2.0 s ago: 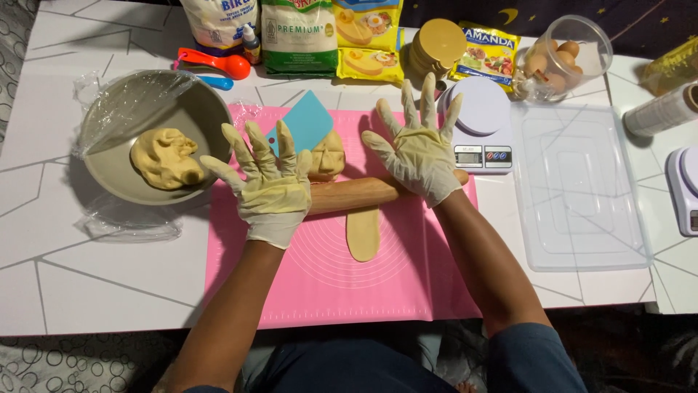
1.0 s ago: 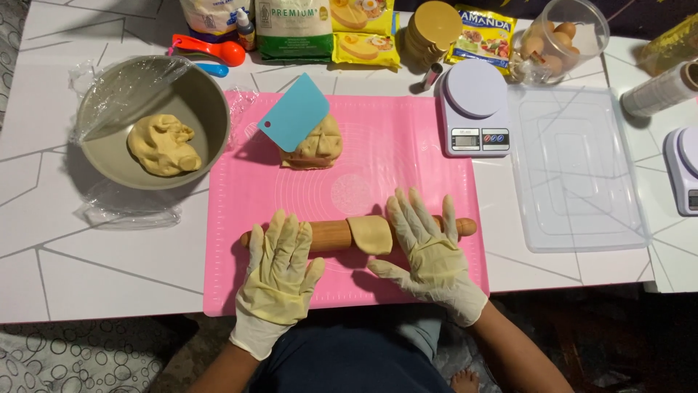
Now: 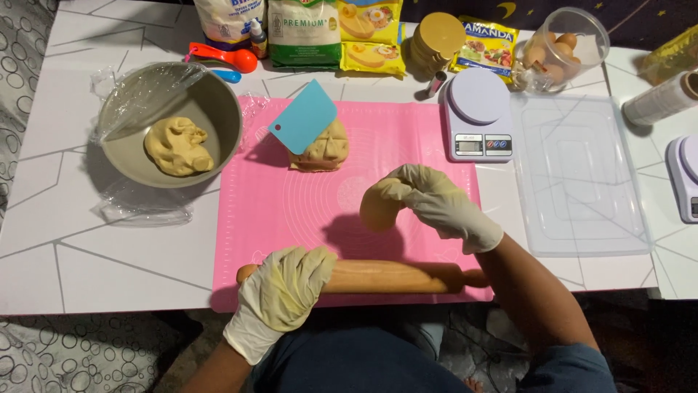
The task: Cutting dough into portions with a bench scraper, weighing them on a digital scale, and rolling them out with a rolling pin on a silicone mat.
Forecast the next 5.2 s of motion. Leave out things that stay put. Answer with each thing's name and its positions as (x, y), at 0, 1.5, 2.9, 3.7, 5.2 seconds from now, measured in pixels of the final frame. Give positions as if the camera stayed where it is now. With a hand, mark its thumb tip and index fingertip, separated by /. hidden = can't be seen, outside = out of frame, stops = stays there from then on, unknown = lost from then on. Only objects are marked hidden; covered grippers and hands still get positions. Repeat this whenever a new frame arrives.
wooden rolling pin: (364, 277) (362, 219) (363, 262) (362, 244) (362, 226)
small piece of dough: (380, 205) (364, 234) stops
left hand: (328, 298)/(313, 267) (343, 224)/(334, 189) (345, 272)/(331, 230) (347, 247)/(333, 197) (347, 196)/(335, 151)
right hand: (392, 188)/(376, 187) (389, 206)/(380, 172) (390, 261)/(391, 217) (380, 237)/(386, 186) (381, 187)/(388, 146)

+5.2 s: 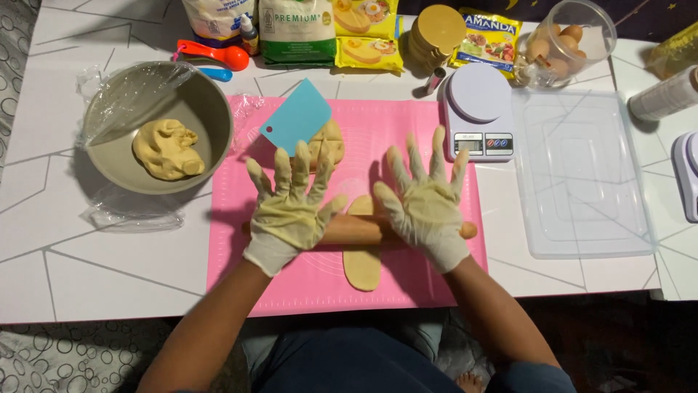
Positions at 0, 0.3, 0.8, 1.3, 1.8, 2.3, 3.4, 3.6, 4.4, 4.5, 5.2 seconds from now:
wooden rolling pin: (360, 230) (360, 267) (359, 259) (355, 204) (357, 251) (360, 240) (329, 186) (327, 186) stops
small piece of dough: (362, 247) (362, 247) (362, 247) (362, 247) (362, 247) (362, 247) (362, 226) (368, 221) (383, 183) (394, 183) (377, 222)
left hand: (345, 198)/(331, 153) (348, 313)/(326, 238) (353, 286)/(327, 222) (331, 143)/(324, 111) (357, 275)/(336, 213) (344, 258)/(326, 218) (315, 218)/(296, 184) (331, 226)/(308, 173) (341, 257)/(316, 179) (337, 246)/(316, 178) (322, 215)/(301, 174)
right hand: (379, 190)/(387, 147) (377, 281)/(384, 220) (376, 256)/(382, 204) (367, 129)/(378, 90) (375, 240)/(375, 197) (406, 261)/(397, 249) (383, 250)/(379, 245) (393, 215)/(388, 223) (387, 185)/(375, 171) (396, 188)/(387, 173) (396, 165)/(395, 148)

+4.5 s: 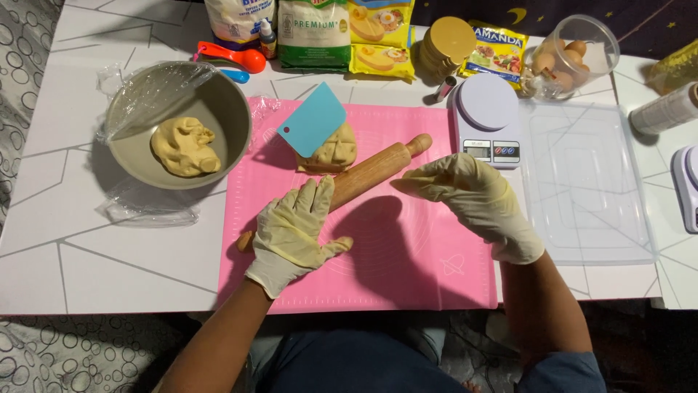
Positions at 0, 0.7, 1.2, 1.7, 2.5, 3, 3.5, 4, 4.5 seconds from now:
wooden rolling pin: (340, 189) (336, 191) (380, 218) (382, 229) (385, 237) (382, 196) (382, 183) (385, 220) (379, 233)
small piece of dough: (410, 187) (391, 224) (391, 224) (391, 224) (391, 224) (391, 224) (391, 224) (394, 236) (391, 243)
left hand: (349, 248)/(330, 181) (333, 218)/(315, 177) (360, 236)/(357, 200) (360, 234)/(358, 198) (377, 261)/(366, 201) (373, 163)/(371, 125) (335, 113)/(379, 105) (374, 223)/(367, 180) (366, 244)/(364, 209)
right hand: (414, 191)/(405, 176) (409, 170)/(409, 154) (407, 201)/(406, 203) (405, 231)/(408, 192) (399, 245)/(410, 194) (398, 150)/(408, 117) (392, 123)/(407, 108) (393, 217)/(397, 172) (395, 246)/(390, 231)

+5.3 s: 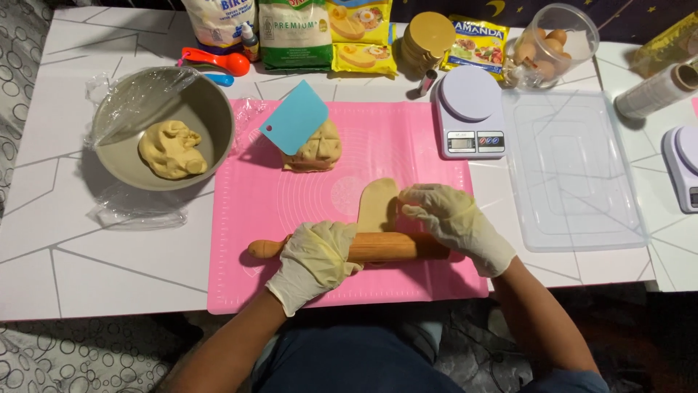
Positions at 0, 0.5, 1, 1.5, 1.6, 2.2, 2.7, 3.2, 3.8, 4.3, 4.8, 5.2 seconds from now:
wooden rolling pin: (365, 248) (340, 202) (242, 165) (248, 167) (250, 173) (240, 165) (244, 164) (256, 164) stops
left hand: (349, 218)/(333, 188) (314, 196)/(290, 172) (265, 186)/(219, 186) (269, 180)/(226, 179) (269, 185)/(227, 183) (259, 167)/(221, 165) (271, 204)/(224, 170) (399, 244)/(392, 230) (428, 249)/(424, 233) (420, 248)/(421, 234) (363, 204)/(368, 192) (370, 207)/(368, 204)
right hand: (419, 212)/(407, 201) (471, 165)/(452, 147) (400, 189)/(393, 174) (389, 190)/(388, 171) (387, 192)/(388, 174) (390, 189)/(387, 162) (377, 201)/(382, 174) (405, 168)/(413, 136) (514, 153)/(521, 96) (532, 124)/(490, 89) (387, 199)/(385, 182) (386, 209)/(383, 196)

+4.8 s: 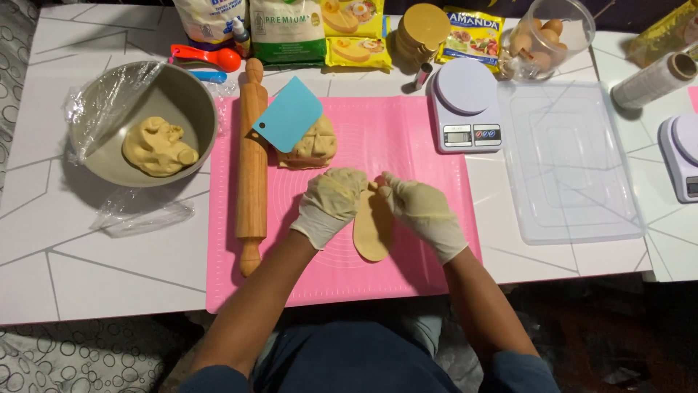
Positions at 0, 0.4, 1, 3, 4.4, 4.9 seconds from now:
small piece of dough: (373, 222) (373, 222) (369, 229) (369, 210) (407, 205) (412, 184)
left hand: (359, 199)/(364, 186) (366, 202)/(364, 199) (370, 209)/(351, 208) (311, 211)/(353, 217) (357, 212)/(350, 213) (360, 210)/(353, 211)
right hand: (383, 194)/(381, 176) (382, 204)/(379, 191) (378, 222)/(376, 220) (390, 225)/(384, 212) (402, 215)/(405, 193) (406, 201)/(405, 173)

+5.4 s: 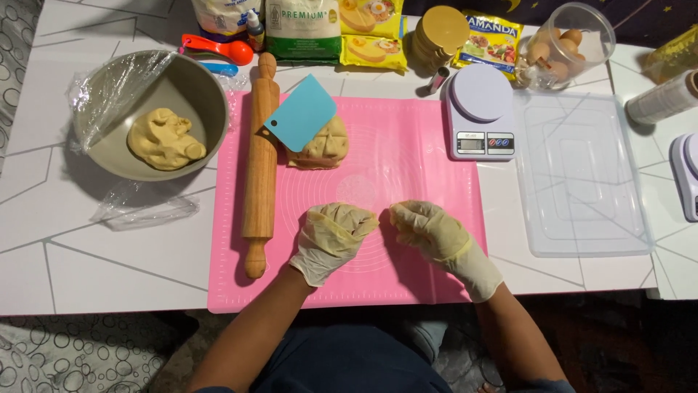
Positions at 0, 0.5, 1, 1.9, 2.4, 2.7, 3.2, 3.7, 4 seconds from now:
small piece of dough: (401, 222) (390, 215) (436, 203) (428, 172) (411, 158) (413, 151) (411, 157) (422, 166) (415, 160)
left hand: (372, 222)/(365, 221) (376, 223)/(367, 223) (372, 221)/(363, 224) (371, 224)/(362, 224) (371, 225)/(362, 228) (372, 226)/(363, 230) (362, 185)/(355, 190) stops
right hand: (394, 229)/(391, 227) (389, 212)/(398, 225) (419, 218)/(419, 203) (430, 177)/(432, 172) (399, 158)/(405, 163) (408, 156)/(410, 143) (398, 165)/(397, 150) (411, 155)/(423, 175) (412, 166)/(404, 154)

